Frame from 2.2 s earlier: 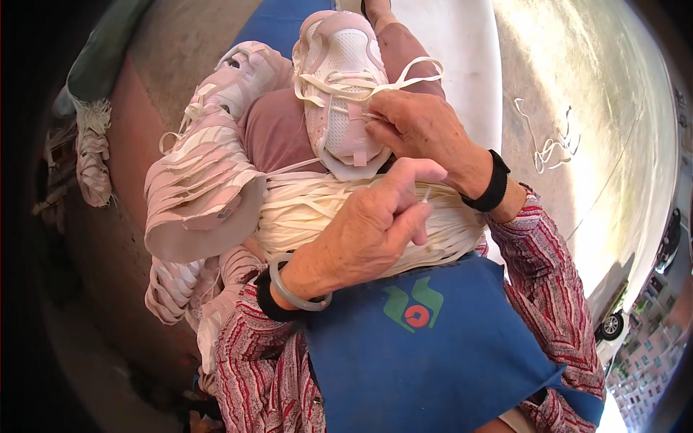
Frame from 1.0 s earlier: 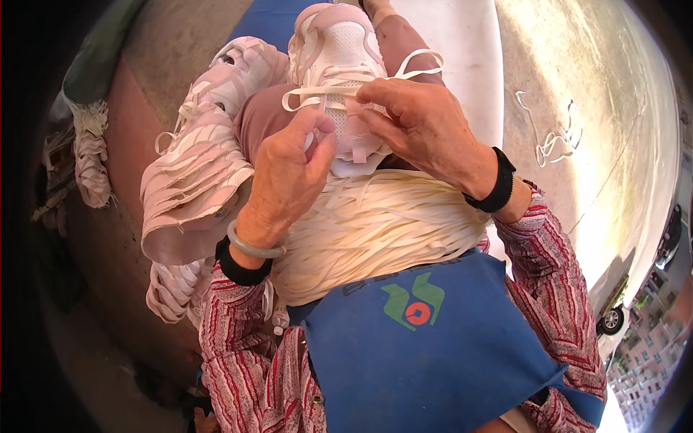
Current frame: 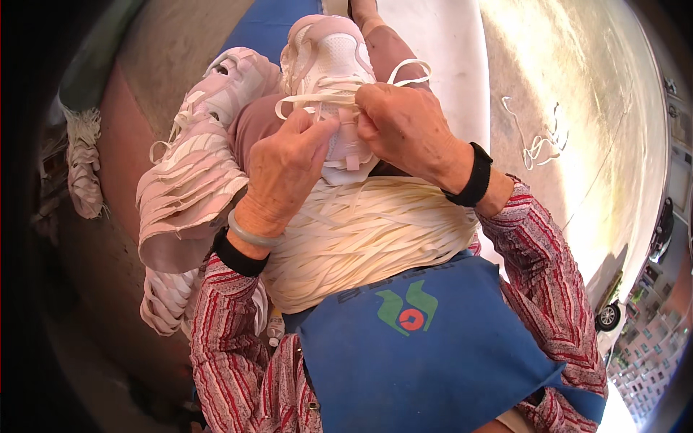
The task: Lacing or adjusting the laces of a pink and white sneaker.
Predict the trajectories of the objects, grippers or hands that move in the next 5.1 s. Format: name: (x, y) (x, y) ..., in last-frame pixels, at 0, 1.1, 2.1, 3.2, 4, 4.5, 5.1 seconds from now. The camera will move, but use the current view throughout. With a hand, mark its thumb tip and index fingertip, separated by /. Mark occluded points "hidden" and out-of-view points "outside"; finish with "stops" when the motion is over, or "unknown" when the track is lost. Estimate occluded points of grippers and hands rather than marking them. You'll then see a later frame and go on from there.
white shoelace: (340, 94) (370, 96) (349, 94) (346, 95) (341, 92) stops
left hand: (324, 135)/(335, 121) (332, 115)/(320, 116) (334, 115)/(321, 116) (331, 115)/(327, 112) (329, 118)/(329, 110) (332, 117)/(325, 114) (333, 116)/(331, 110)
right hand: (367, 121)/(374, 115) (447, 45)/(431, 44) (379, 145)/(378, 134) (371, 114)/(373, 105) (356, 117)/(362, 114) (361, 118)/(361, 111) (359, 124)/(357, 109)

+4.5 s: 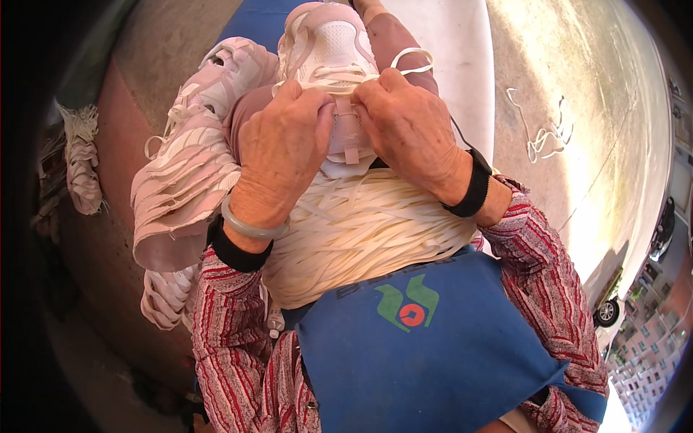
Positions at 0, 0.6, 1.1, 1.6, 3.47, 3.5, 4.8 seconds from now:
white shoelace: (342, 81) (342, 78) (339, 83) (341, 82) (338, 92) (339, 91) (349, 94)
left hand: (332, 108)/(324, 105) (332, 107)/(330, 100) (321, 107)/(319, 102) (234, 119)/(249, 162) (121, 197)/(136, 160) (161, 165)/(183, 134) (342, 108)/(341, 96)
right hand: (363, 108)/(362, 101) (360, 115)/(358, 100) (372, 104)/(365, 87) (310, 201)/(312, 184) (373, 95)/(379, 107) (382, 91)/(387, 108) (379, 104)/(376, 100)

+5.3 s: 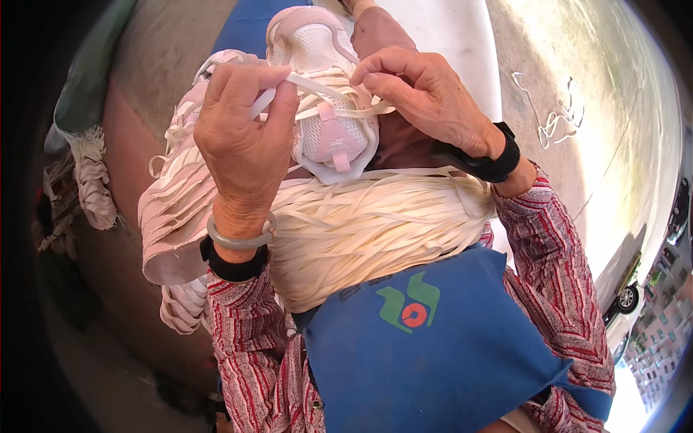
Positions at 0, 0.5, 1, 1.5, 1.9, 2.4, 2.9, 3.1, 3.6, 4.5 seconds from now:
white shoelace: (336, 95) (327, 98) (327, 104) (312, 101) (330, 97) stops
left hand: (289, 87)/(286, 73) (296, 99)/(288, 78) (284, 134)/(279, 131) (140, 185)/(137, 187) (221, 142)/(223, 134) (290, 131)/(289, 127) (277, 121)/(271, 117) (250, 128)/(255, 121) (276, 138)/(273, 137) (282, 126)/(281, 122)
right hand: (366, 86)/(352, 85) (343, 96)/(341, 103) (364, 98)/(369, 103) (344, 107)/(345, 95) (382, 115)/(376, 99) (383, 120)/(382, 115) (404, 102)/(402, 97) (414, 100)/(405, 91) (435, 135)/(425, 122) (392, 124)/(387, 116)

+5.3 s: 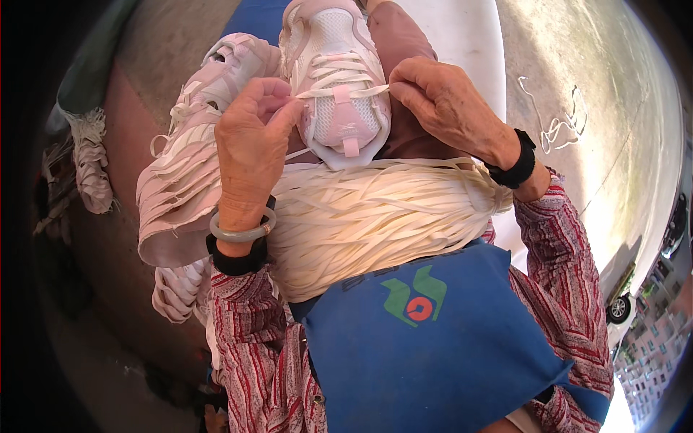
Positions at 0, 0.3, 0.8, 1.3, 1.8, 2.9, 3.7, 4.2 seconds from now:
pink and white sneaker: (336, 80) (336, 79) (336, 77) (333, 78) (329, 75) (326, 58) (329, 57) (337, 59)
left hand: (295, 101)/(286, 96) (296, 105)/(290, 101) (298, 103)/(290, 95) (299, 100)/(290, 93) (302, 103)/(289, 97) (294, 102)/(283, 99) (300, 112)/(298, 101) (301, 121)/(332, 157)
right hand: (396, 89)/(395, 85) (394, 87)/(394, 86) (386, 109)/(399, 91) (388, 116)/(389, 97) (381, 111)/(381, 102) (313, 105)/(318, 104) (321, 119)/(329, 114) (381, 228)/(392, 226)

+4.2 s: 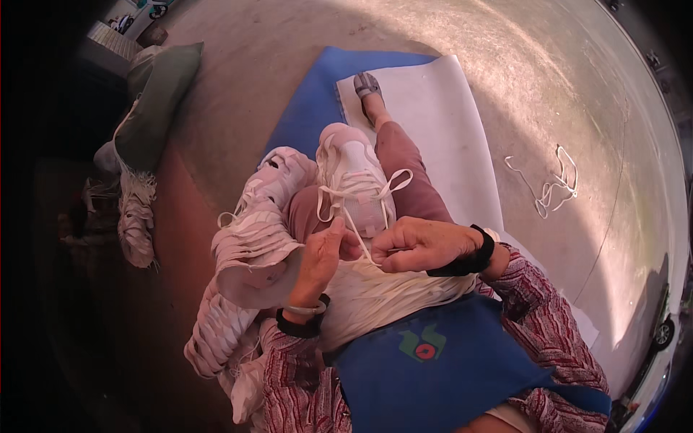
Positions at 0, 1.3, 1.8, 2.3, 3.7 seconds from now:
left hand: (337, 218)/(356, 243) (401, 245)/(405, 267) (385, 254)/(389, 282) (373, 253)/(376, 272) (206, 226)/(219, 248)
right hand: (384, 269)/(392, 271) (388, 212)/(391, 213) (376, 240)/(362, 238) (377, 247)/(384, 252) (425, 211)/(430, 210)

